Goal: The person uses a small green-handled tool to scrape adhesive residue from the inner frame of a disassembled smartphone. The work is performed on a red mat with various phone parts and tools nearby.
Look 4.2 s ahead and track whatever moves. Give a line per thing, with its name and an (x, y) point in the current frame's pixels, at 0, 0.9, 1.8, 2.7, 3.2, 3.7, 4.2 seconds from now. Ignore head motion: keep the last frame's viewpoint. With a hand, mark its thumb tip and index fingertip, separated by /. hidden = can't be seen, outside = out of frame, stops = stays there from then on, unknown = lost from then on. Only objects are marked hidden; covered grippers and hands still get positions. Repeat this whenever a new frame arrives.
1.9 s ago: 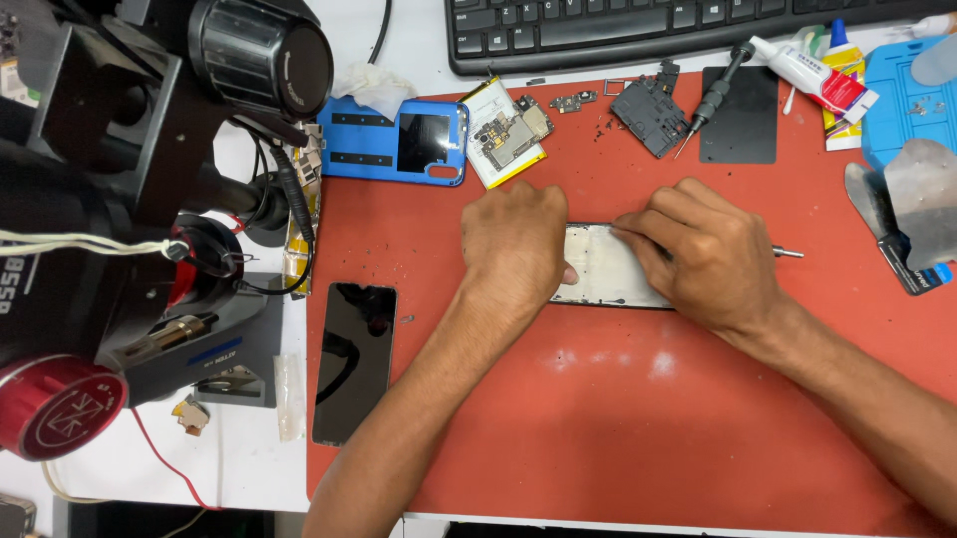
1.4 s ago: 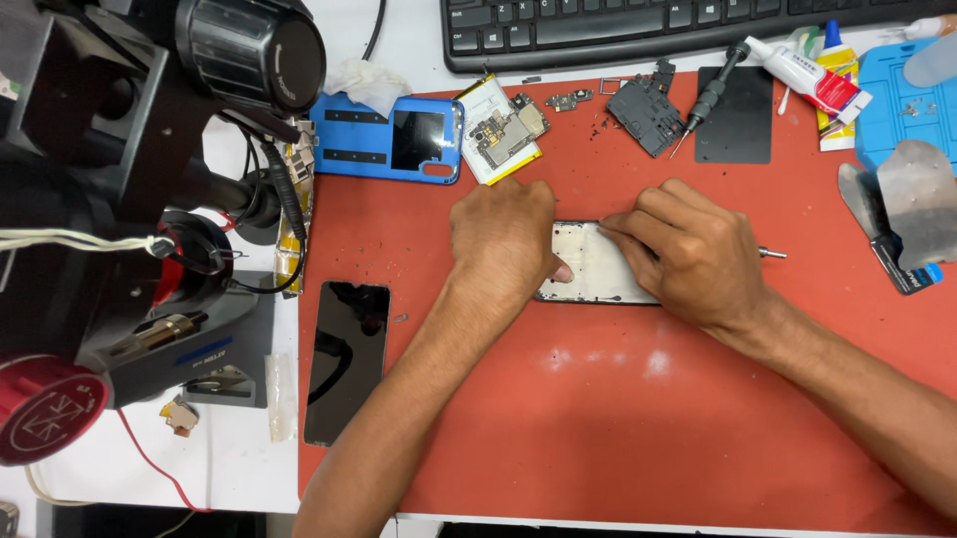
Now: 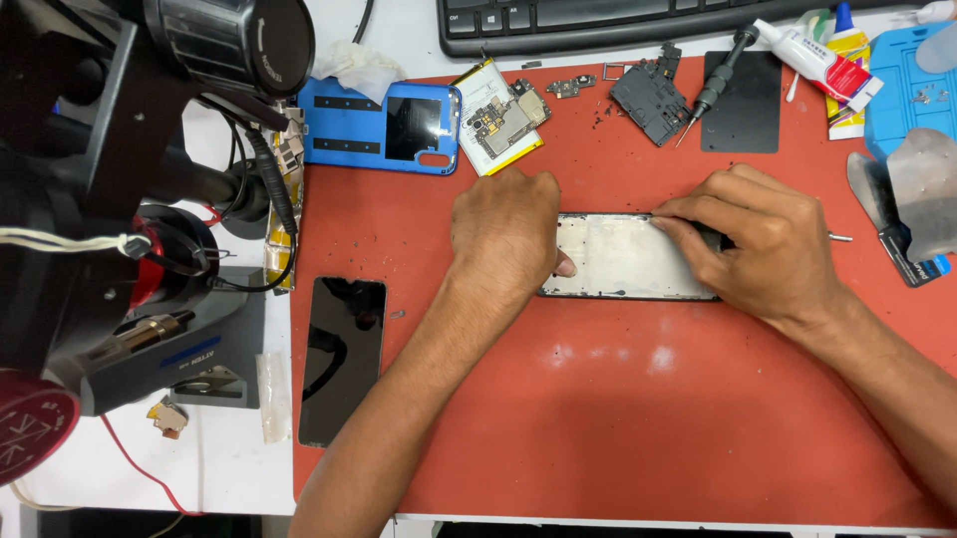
green-handled scraping tool: (745, 227) (735, 214) (692, 222) (691, 219) (683, 216) (681, 216) (673, 216)
right hand: (658, 211)/(660, 213) (643, 199)/(651, 208) (618, 202)/(617, 212) (611, 206)/(617, 214) (602, 207)/(608, 213) (599, 212)/(606, 204) (585, 209)/(609, 211)

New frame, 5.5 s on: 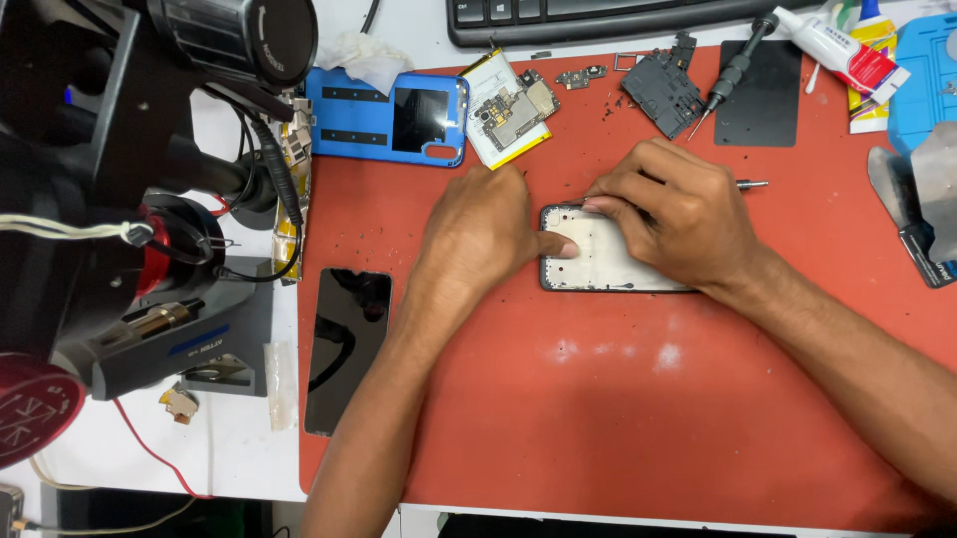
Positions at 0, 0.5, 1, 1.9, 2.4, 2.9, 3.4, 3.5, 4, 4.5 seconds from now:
smartphone inner frame with black rim: (637, 251) (643, 249) (643, 249) (643, 249) (643, 249) (644, 263) (629, 270) (629, 270) (607, 291) (605, 290)
green-handled scraping tool: (665, 194) (665, 193) (667, 197) (672, 191) (704, 152) (696, 198) (717, 171) (720, 156) (717, 175) (730, 176)
left hand: (558, 257)/(515, 224) (562, 203)/(566, 199) (556, 196)/(556, 209) (510, 185)/(539, 165) (531, 173)/(492, 198) (558, 299)/(556, 208) (568, 262)/(570, 194) (574, 250)/(564, 197) (567, 236)/(587, 198) (571, 235)/(591, 204)
right hand: (587, 190)/(594, 197) (592, 182)/(598, 189) (597, 185)/(603, 193) (605, 171)/(606, 177) (654, 130)/(648, 128) (637, 230)/(647, 204) (666, 201)/(631, 180) (668, 175)/(631, 168) (635, 199)/(643, 191) (637, 184)/(641, 185)

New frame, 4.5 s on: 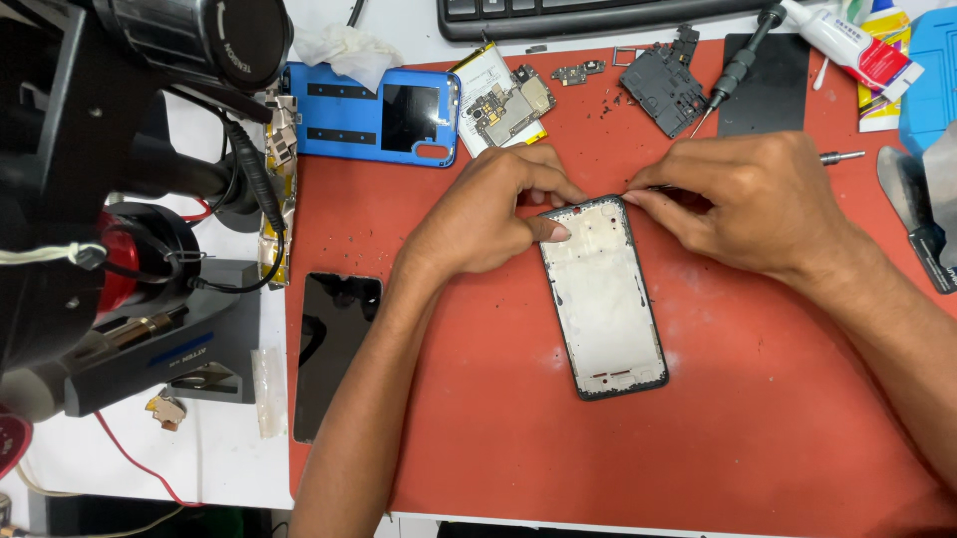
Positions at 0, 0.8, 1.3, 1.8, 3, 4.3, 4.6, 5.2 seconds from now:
green-handled scraping tool: (733, 176) (718, 182) (721, 179) (716, 183) (731, 177) (715, 181) (714, 181) (690, 194)
left hand: (567, 237)/(588, 204) (567, 239)/(584, 206) (565, 239)/(584, 208) (560, 243)/(558, 180) (567, 245)/(566, 203) (569, 245)/(575, 208) stops
right hand: (635, 183)/(640, 185) (615, 186)/(631, 193) (618, 188)/(629, 195) (611, 189)/(633, 194) (631, 184)/(632, 187) (627, 183)/(626, 191) (626, 183)/(624, 193) (625, 187)/(605, 202)

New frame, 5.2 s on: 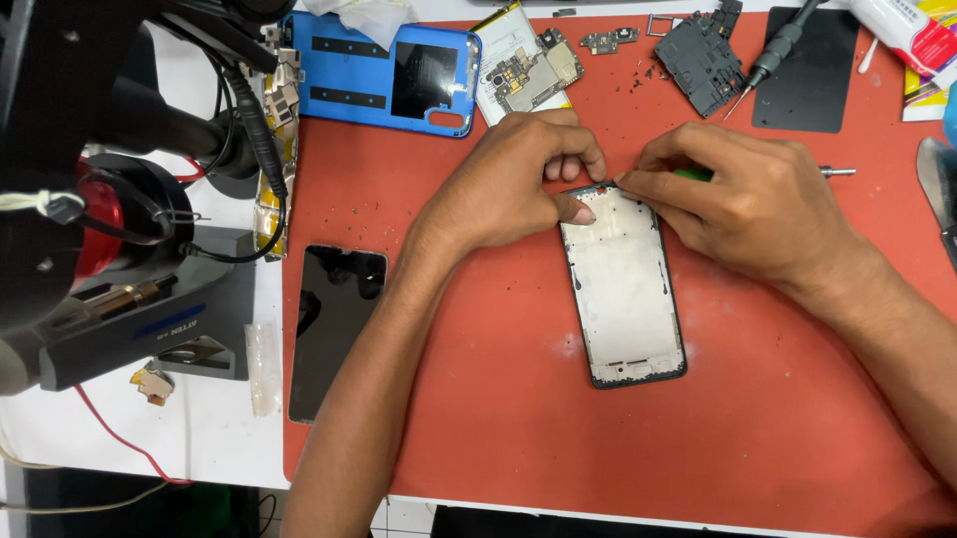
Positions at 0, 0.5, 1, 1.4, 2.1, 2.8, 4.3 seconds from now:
green-handled scraping tool: (725, 178) (733, 175) (730, 171) (718, 180) (695, 177) (715, 178) (718, 180)
left hand: (589, 226)/(599, 187) (589, 226)/(599, 187) (590, 226)/(597, 186) (586, 224)/(584, 163) (587, 225)/(589, 160) (588, 228)/(586, 167) (587, 229)/(590, 169)
right hand: (654, 168)/(631, 183) (647, 169)/(641, 178) (648, 171)/(631, 183) (634, 172)/(624, 185) (629, 176)/(606, 192) (639, 168)/(620, 181) (631, 171)/(623, 181)

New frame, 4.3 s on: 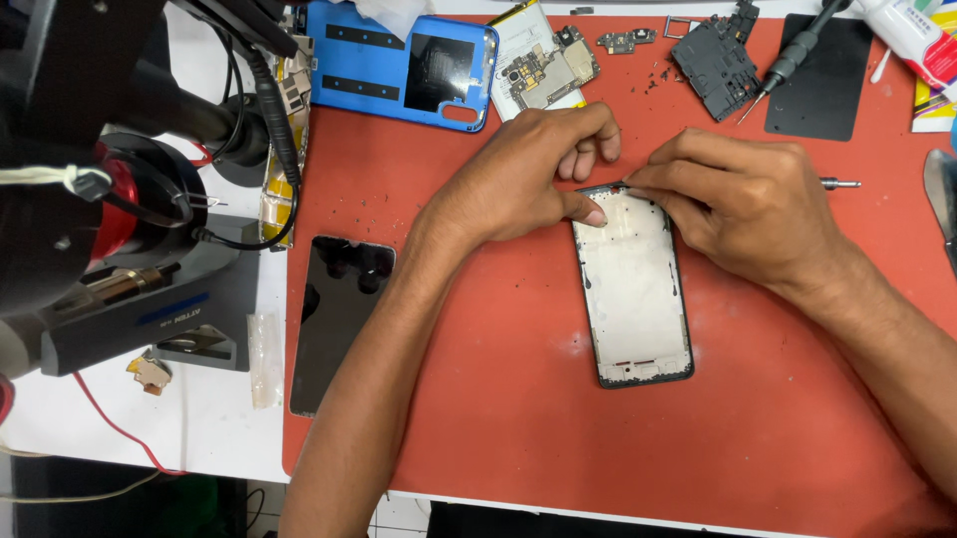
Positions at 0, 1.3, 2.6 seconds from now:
green-handled scraping tool: (733, 184) (711, 184) (719, 181)
left hand: (597, 229)/(604, 169) (598, 232)/(614, 147) (595, 240)/(559, 190)
right hand: (645, 172)/(637, 181) (634, 170)/(618, 183) (641, 185)/(632, 189)

